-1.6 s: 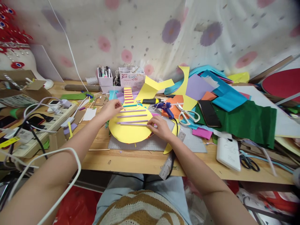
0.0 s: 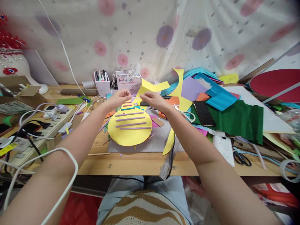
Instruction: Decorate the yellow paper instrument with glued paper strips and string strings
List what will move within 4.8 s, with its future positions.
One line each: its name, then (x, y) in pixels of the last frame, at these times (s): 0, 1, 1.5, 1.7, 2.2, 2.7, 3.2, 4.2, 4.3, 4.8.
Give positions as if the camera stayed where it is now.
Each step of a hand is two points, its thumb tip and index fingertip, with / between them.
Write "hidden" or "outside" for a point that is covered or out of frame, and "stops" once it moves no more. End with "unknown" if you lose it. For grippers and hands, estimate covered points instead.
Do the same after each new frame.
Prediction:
white string: (135, 97) (114, 96) (134, 97) (141, 91) (159, 89) (153, 104) (157, 104) (154, 111) (154, 111) (160, 131)
left hand: (134, 98)/(129, 98) (106, 85)/(100, 89) (130, 99)/(127, 102) (132, 95)/(134, 101) (139, 105)/(132, 113) (117, 116)/(115, 120) (118, 116)/(116, 122) (97, 114)/(94, 114) (92, 117)/(88, 116) (157, 106)/(158, 116)
right hand: (140, 96)/(143, 101) (172, 110)/(173, 107) (140, 90)/(146, 100) (156, 72)/(150, 89) (192, 57)/(172, 72) (197, 78)/(195, 94) (195, 92)/(200, 101) (229, 86)/(227, 93) (227, 87)/(225, 93) (159, 113)/(156, 113)

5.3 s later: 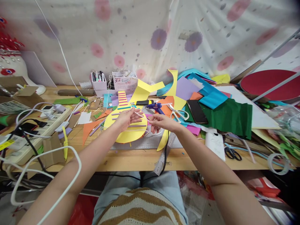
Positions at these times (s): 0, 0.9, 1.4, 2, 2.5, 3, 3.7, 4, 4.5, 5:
white string: (148, 128) (149, 131) (147, 128) (131, 125) (129, 124) (118, 114) (128, 127) (127, 127) (128, 125) (124, 127)
left hand: (136, 106)/(140, 110) (141, 107)/(140, 107) (120, 100)/(123, 101) (106, 87)/(104, 90) (104, 85)/(103, 88) (90, 90)/(90, 91) (100, 133)/(99, 131) (94, 133)/(93, 130) (97, 134)/(95, 134) (81, 125)/(84, 121)
right hand: (148, 123)/(151, 124) (138, 115)/(142, 113) (161, 103)/(166, 100) (171, 101)/(172, 93) (125, 114)/(122, 111) (122, 116)/(119, 112) (159, 121)/(156, 118) (158, 119)/(155, 117) stops

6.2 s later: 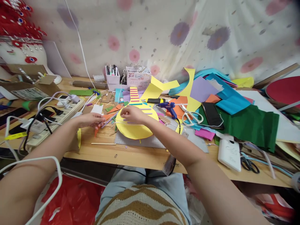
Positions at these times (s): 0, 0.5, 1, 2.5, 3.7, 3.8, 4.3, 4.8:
white string: (113, 117) (106, 121) (103, 115) (110, 103) (138, 101) (138, 101) (167, 109) (158, 109)
left hand: (108, 121)/(105, 123) (105, 119)/(104, 122) (103, 113)/(102, 120) (93, 95)/(95, 90) (58, 93)/(53, 95) (62, 95)/(57, 97) (157, 103)/(156, 107) (164, 113)/(165, 117)
right hand: (124, 116)/(122, 116) (110, 114)/(112, 116) (105, 108)/(106, 111) (124, 105)/(124, 114) (225, 97)/(233, 100) (226, 97)/(234, 99) (170, 83)/(170, 87) (157, 89)/(163, 94)

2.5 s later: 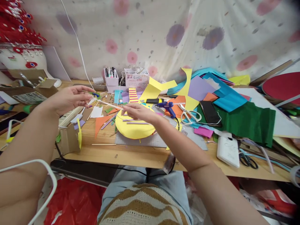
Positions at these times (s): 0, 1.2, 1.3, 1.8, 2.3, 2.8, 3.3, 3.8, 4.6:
white string: (109, 104) (137, 102) (137, 102) (165, 109) (156, 110) (161, 104) (143, 91) (140, 106) (159, 107)
left hand: (92, 97)/(94, 92) (58, 96)/(54, 98) (62, 98)/(58, 101) (154, 103)/(154, 107) (162, 113)/(163, 117) (156, 113)/(157, 114) (87, 91)/(83, 84) (58, 97)/(60, 99) (135, 92)/(134, 92)
right hand: (122, 106)/(123, 115) (220, 96)/(228, 98) (222, 95)/(229, 97) (166, 84)/(166, 88) (155, 90)/(161, 95) (165, 81)/(167, 88) (213, 76)/(215, 81) (233, 103)/(242, 103) (178, 92)/(180, 96)

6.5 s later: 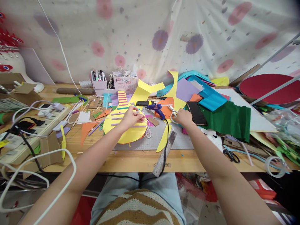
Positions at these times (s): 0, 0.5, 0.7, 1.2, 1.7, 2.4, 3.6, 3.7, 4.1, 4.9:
white string: (148, 129) (146, 126) (144, 122) (142, 122) (143, 124) (145, 126) (111, 116) (108, 115) (122, 120) (120, 118)
short white string piece: hidden hidden hidden hidden hidden hidden (195, 98) (188, 104) (167, 108) hidden
white-handled scissors: (174, 113) (176, 107) (155, 117) (150, 117) (152, 114) (181, 114) (180, 118) stops
left hand: (142, 115)/(138, 111) (140, 108)/(132, 103) (137, 108)/(130, 103) (137, 111)/(132, 105) (139, 114)/(134, 109) (141, 112)/(135, 108) unknown
right hand: (174, 116)/(180, 113) (178, 105)/(171, 112) (158, 110)/(150, 127) (150, 108)/(144, 123) (152, 104)/(149, 119) (179, 117)/(184, 113) (239, 74)/(231, 83) (204, 81)/(202, 86) (138, 113)/(141, 114) (173, 89)/(179, 81)

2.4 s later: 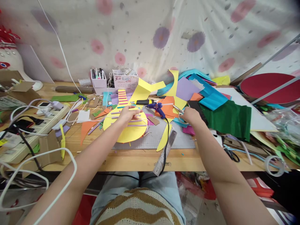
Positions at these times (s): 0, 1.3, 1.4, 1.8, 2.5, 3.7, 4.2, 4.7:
white string: (145, 125) (112, 115) (108, 114) (122, 119) (121, 117) (111, 105) (141, 112) (141, 120)
short white string piece: hidden (197, 97) (190, 103) (168, 107) hidden (197, 99) stops
right hand: (180, 116)/(184, 112) (242, 73)/(233, 82) (206, 80)/(204, 84) (139, 112)/(142, 113) (174, 88)/(180, 80) (164, 97)/(161, 101) (150, 104)/(148, 111) (150, 110)/(151, 119)

